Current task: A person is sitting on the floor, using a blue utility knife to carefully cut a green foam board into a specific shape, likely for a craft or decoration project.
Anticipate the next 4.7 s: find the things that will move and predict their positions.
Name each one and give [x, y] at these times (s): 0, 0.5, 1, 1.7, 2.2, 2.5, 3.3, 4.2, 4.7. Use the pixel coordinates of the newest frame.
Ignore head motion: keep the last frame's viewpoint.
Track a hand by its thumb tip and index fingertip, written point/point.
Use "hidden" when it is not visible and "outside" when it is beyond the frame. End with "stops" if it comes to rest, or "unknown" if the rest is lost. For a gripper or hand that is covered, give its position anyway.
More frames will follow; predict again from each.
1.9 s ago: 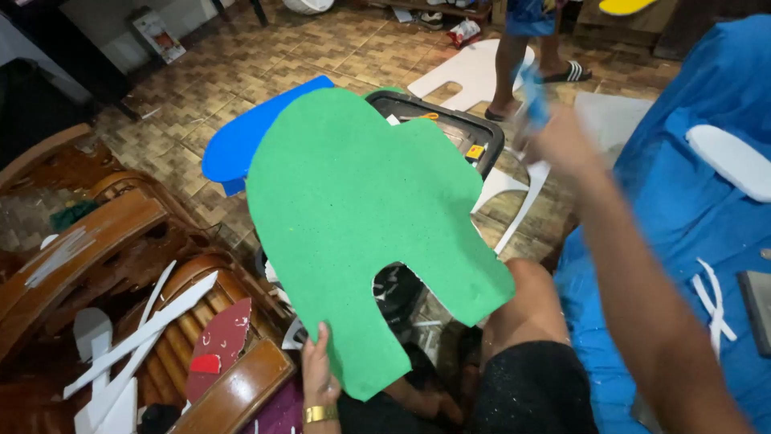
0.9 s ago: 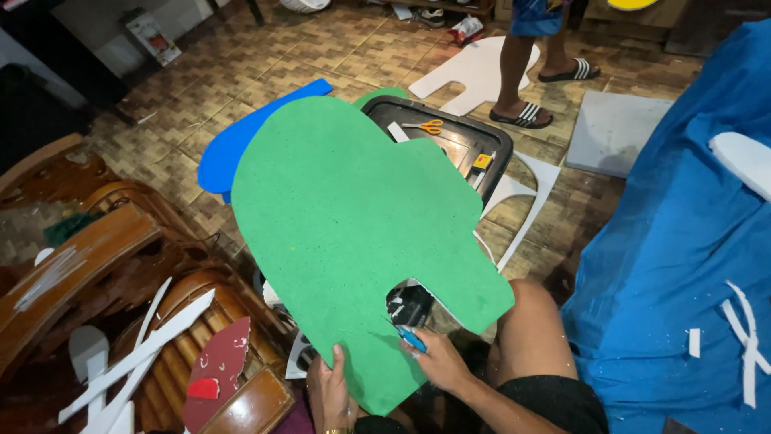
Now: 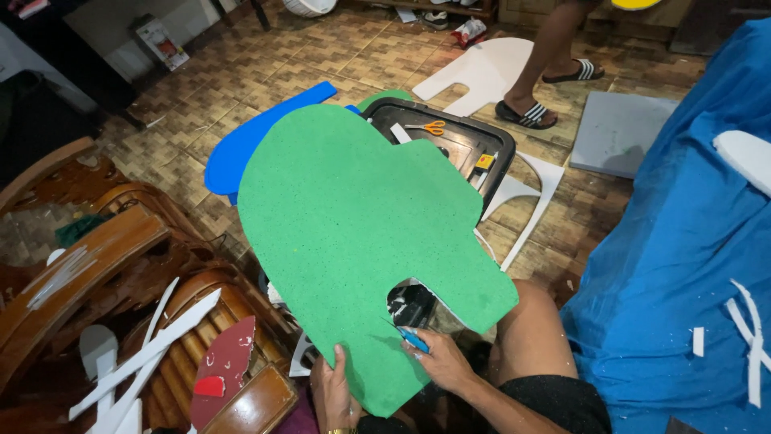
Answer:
green foam board cutout: [363, 239] [343, 222] [345, 243] [338, 236] [340, 238] [341, 234] [326, 238] [289, 248] [254, 275]
blue utility knife: [414, 340] [417, 335] [422, 343] [421, 343] [423, 344] [423, 344] [456, 320] [465, 303] [486, 297]
left hand: [337, 348]/[339, 339] [344, 349]/[343, 335] [337, 349]/[336, 340] [336, 350]/[336, 346] [335, 350]/[335, 345] [327, 347]/[334, 340] [218, 298]/[225, 294] [218, 352]/[239, 334] [211, 366]/[219, 354]
right hand: [406, 347]/[402, 335] [409, 345]/[404, 339] [417, 354]/[408, 341] [417, 353]/[409, 347] [415, 354]/[406, 341] [416, 354]/[407, 340] [451, 331]/[441, 316] [450, 313]/[443, 298] [471, 304]/[465, 296]

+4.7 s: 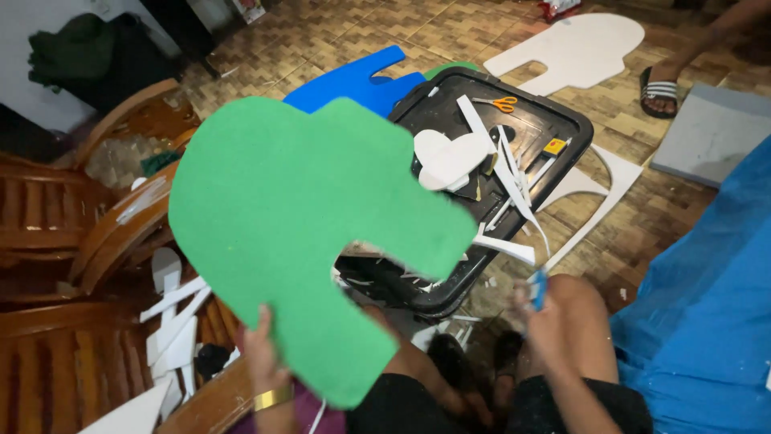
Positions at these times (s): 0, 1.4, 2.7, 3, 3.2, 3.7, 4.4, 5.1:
green foam board cutout: [308, 229] [382, 266] [416, 233] [419, 242] [424, 238] [427, 235] [413, 232] [374, 195]
blue utility knife: [538, 291] [557, 229] [559, 255] [558, 263] [562, 261] [564, 260] [557, 264] [543, 275]
curved white foam offcut with flared ends: [482, 242] [476, 182] hidden hidden hidden hidden hidden [517, 212]
left hand: [263, 306]/[270, 297] [307, 354]/[308, 345] unknown
right hand: [520, 295]/[515, 286] [534, 234]/[541, 223] [532, 266]/[528, 264] [535, 269]/[529, 271] [539, 267]/[531, 275] [543, 267]/[534, 268] [545, 265]/[541, 298] [527, 279]/[519, 267]

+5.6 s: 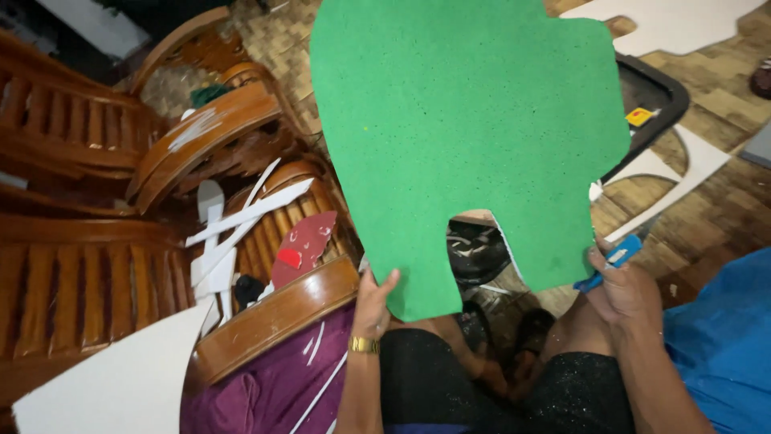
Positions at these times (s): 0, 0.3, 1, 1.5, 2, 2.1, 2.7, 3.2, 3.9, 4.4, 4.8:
green foam board cutout: [464, 127] [464, 119] [438, 114] [449, 124] [459, 123] [460, 121] [441, 112] [413, 131] [416, 139] [419, 140] [419, 145]
blue utility knife: [614, 258] [614, 258] [615, 253] [616, 258] [602, 263] [598, 261] [577, 268] [563, 273] [568, 278] [553, 274] [544, 260]
left hand: [396, 274]/[391, 257] [401, 273]/[397, 257] [391, 271]/[386, 256] [386, 275]/[385, 259] [376, 254]/[361, 239] [365, 248]/[333, 239] [488, 214]/[475, 207] [469, 223]/[458, 208] [465, 231]/[454, 217] [467, 233]/[456, 224] [478, 235]/[461, 219]
right hand: [594, 259]/[588, 238] [595, 255]/[590, 239] [593, 249]/[593, 241] [601, 251]/[591, 238] [560, 264]/[567, 237] [554, 262]/[561, 236] [543, 266]/[550, 241] [530, 272]/[533, 255] [564, 278]/[563, 267] [558, 268]/[555, 260] [548, 254]/[546, 247]

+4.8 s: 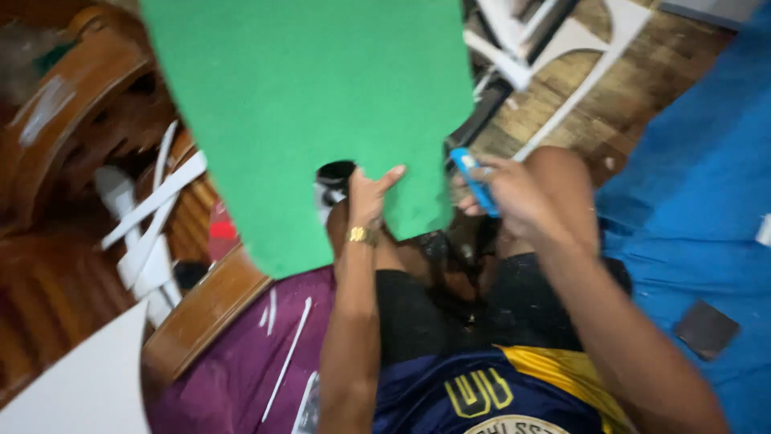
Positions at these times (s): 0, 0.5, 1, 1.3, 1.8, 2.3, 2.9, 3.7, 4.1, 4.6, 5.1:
green foam board cutout: [316, 82] [308, 93] [287, 80] [283, 80] [276, 79] [271, 84] [273, 87] [268, 93] [265, 94] [303, 72] [324, 117]
blue utility knife: [472, 178] [475, 177] [462, 169] [454, 163] [449, 166] [447, 156] [437, 151] [428, 158] [425, 159] [431, 153] [437, 160]
left hand: [404, 168]/[386, 155] [391, 171]/[379, 162] [383, 163]/[368, 155] [382, 162]/[368, 156] [385, 160]/[369, 154] [379, 163]/[365, 157] [378, 164]/[363, 155] [375, 164]/[361, 157] [371, 162]/[357, 157] [379, 148]/[361, 137] [393, 173]/[383, 181]
right hand: [474, 172]/[473, 164] [475, 171]/[467, 164] [460, 160]/[457, 151] [450, 155]/[450, 146] [446, 159]/[449, 147] [449, 159]/[450, 146] [445, 161]/[437, 160] [435, 177]/[437, 161] [437, 182]/[437, 160] [434, 173]/[441, 163] [440, 175]/[446, 164]

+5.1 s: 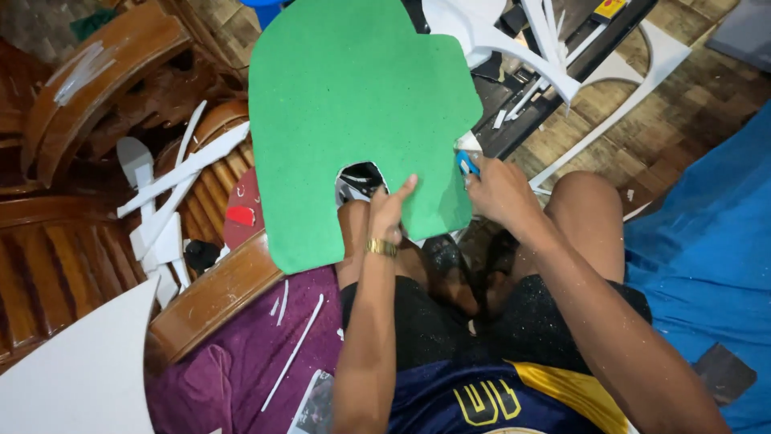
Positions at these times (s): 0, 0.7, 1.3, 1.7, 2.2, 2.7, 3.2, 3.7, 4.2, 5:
green foam board cutout: [355, 111] [348, 89] [343, 88] [340, 88] [326, 86] [309, 83] [299, 82] [300, 77] [274, 65] [289, 40]
blue utility knife: [466, 165] [472, 161] [470, 163] [471, 168] [471, 171] [469, 184] [467, 186] [472, 197] [475, 219] [500, 155]
left hand: [417, 174]/[405, 180] [432, 189]/[415, 179] [431, 184]/[414, 175] [429, 184]/[413, 175] [425, 177]/[408, 170] [418, 171]/[399, 164] [412, 168]/[394, 161] [412, 168]/[393, 161] [401, 159]/[380, 152] [409, 159]/[389, 149]
right hand: [468, 180]/[473, 171] [480, 183]/[482, 170] [477, 184]/[478, 156] [479, 196]/[478, 161] [480, 202]/[477, 163] [482, 210]/[474, 172] [482, 215]/[476, 176] [481, 223]/[477, 184] [479, 254]/[484, 230] [480, 171]/[490, 155]

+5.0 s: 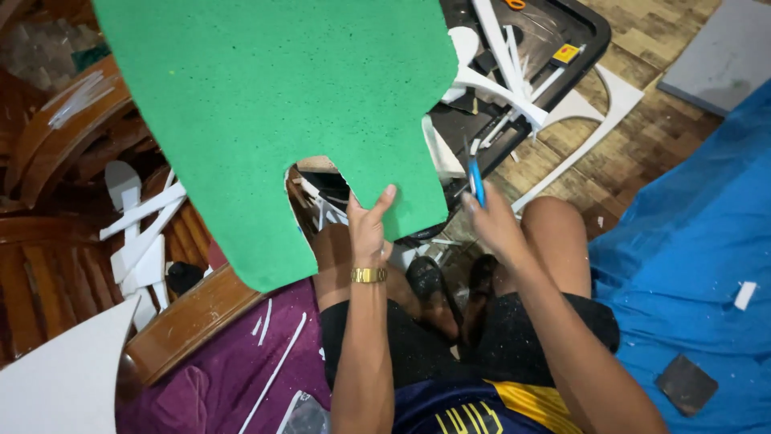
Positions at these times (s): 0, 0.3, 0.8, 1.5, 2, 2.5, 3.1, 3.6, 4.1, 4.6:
green foam board cutout: [279, 80] [247, 92] [233, 97] [218, 105] [216, 106] [196, 119] [208, 169] [197, 154] [194, 165] [186, 179]
blue utility knife: [476, 182] [456, 238] [446, 232] [439, 229] [438, 218] [446, 217] [474, 159] [458, 150] [451, 167] [450, 158]
left hand: [391, 186]/[372, 178] [380, 186]/[360, 177] [375, 185]/[355, 178] [373, 184]/[352, 176] [375, 182]/[353, 175] [370, 178]/[343, 170] [377, 173]/[354, 169] [378, 172]/[360, 171] [376, 173]/[355, 170] [371, 172]/[351, 172]
right hand: [458, 197]/[467, 182] [456, 251]/[460, 225] [450, 257]/[451, 219] [444, 253]/[446, 217] [442, 245]/[446, 210] [448, 238]/[451, 205] [483, 184]/[476, 146] [475, 172]/[466, 146] [461, 196]/[459, 182] [467, 188]/[461, 148]

